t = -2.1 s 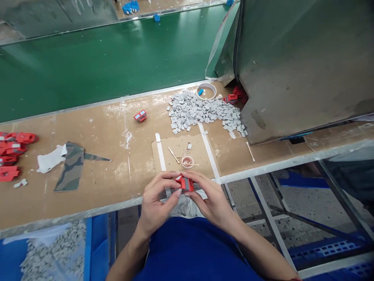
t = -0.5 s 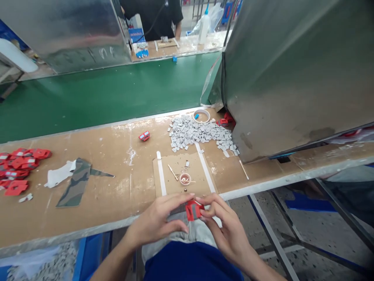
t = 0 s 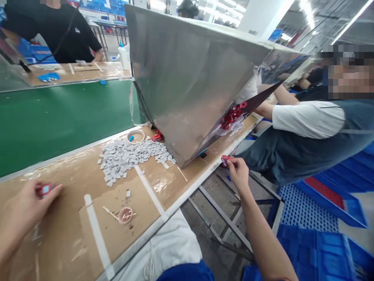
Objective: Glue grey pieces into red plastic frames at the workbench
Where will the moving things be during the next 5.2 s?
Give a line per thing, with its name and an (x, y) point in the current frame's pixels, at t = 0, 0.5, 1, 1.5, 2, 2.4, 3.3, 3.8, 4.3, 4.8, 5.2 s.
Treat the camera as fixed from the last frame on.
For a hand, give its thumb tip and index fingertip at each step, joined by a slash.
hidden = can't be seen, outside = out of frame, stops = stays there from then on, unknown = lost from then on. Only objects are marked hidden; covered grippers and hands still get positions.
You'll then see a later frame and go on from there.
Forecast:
red plastic frame: (225, 161) (224, 141) (216, 147) stops
red plastic frame: (44, 229) (39, 270) (86, 262) (100, 260) (108, 254) (106, 257) (107, 254) (106, 255) (103, 260) (99, 268) (98, 272)
thin glue applicator stick: (130, 215) (130, 215) (130, 215) (132, 210) (122, 236) (117, 242) (133, 216) stops
small grey piece: hidden hidden hidden hidden hidden hidden hidden hidden hidden (135, 226) (110, 258)
right hand: (229, 159)/(228, 163) (224, 138)/(225, 143) (135, 222)/(131, 218) (133, 210)/(134, 211) (126, 231)/(128, 235) (117, 240)/(118, 244) (143, 187)/(138, 185) (152, 164)/(150, 165) (157, 178)/(155, 180) (137, 218)/(134, 222) (113, 253)/(113, 261)

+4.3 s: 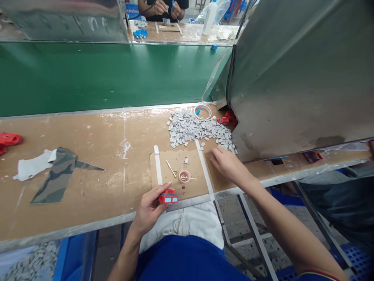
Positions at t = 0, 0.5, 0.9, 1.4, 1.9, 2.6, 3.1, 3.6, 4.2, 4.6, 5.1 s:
red plastic frame: (169, 197) (169, 201) (170, 203) (171, 203) (173, 207) (175, 211) (182, 202) (182, 200) (182, 201) (181, 203) (175, 206)
small grey piece: hidden (198, 188) (174, 199) (175, 197) hidden hidden hidden hidden hidden hidden hidden
left hand: (168, 201)/(171, 185) (170, 203)/(172, 192) (172, 204)/(174, 193) (169, 203)/(176, 192) (174, 208)/(179, 199) (172, 212)/(179, 205) (175, 207)/(178, 205) (175, 205)/(177, 205) (179, 208)/(180, 196) (180, 211)/(185, 194) (177, 211)/(180, 197)
right hand: (212, 158)/(209, 159) (200, 182)/(197, 184) (176, 196)/(175, 202) (178, 200)/(176, 209) (180, 203)/(177, 208) (179, 214)/(175, 206) (180, 210)/(178, 196) (180, 209)/(178, 198) (184, 208)/(183, 195) (189, 208)/(187, 207) (182, 206)/(184, 213)

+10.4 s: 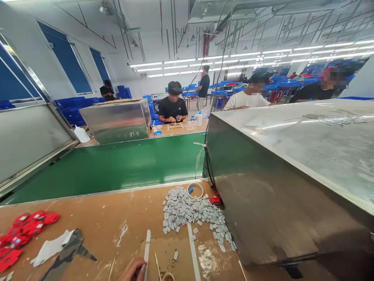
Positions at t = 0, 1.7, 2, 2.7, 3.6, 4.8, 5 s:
bunch of red plastic frames: hidden hidden hidden outside (127, 222) (131, 227) (131, 227)
red plastic frame: hidden hidden hidden hidden hidden (148, 259) outside

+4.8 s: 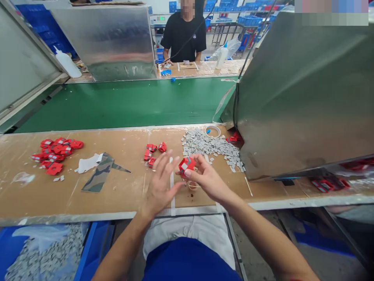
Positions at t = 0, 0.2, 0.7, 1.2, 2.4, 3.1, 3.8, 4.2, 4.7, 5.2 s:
thin glue applicator stick: hidden hidden hidden hidden (200, 181) (189, 192) (200, 186) stops
red plastic frame: (186, 165) (188, 182) (190, 188) (184, 192) (183, 197) (183, 198) (183, 196) (182, 197) (182, 201) (184, 203)
left hand: (182, 178)/(178, 156) (192, 184)/(194, 169) (180, 187)/(193, 179) (189, 196)/(190, 181) (184, 200)/(186, 191) (186, 199)/(188, 192) (184, 199)/(186, 191) (184, 198)/(186, 190) (184, 205)/(185, 187) (186, 208)/(186, 196)
right hand: (184, 171)/(187, 163) (190, 190)/(186, 183) (181, 195)/(185, 184) (200, 194)/(194, 188) (207, 179)/(208, 185) (193, 192)/(195, 198) (205, 188)/(204, 189) (212, 176)/(209, 170) (214, 158)/(211, 161) (194, 200)/(191, 202)

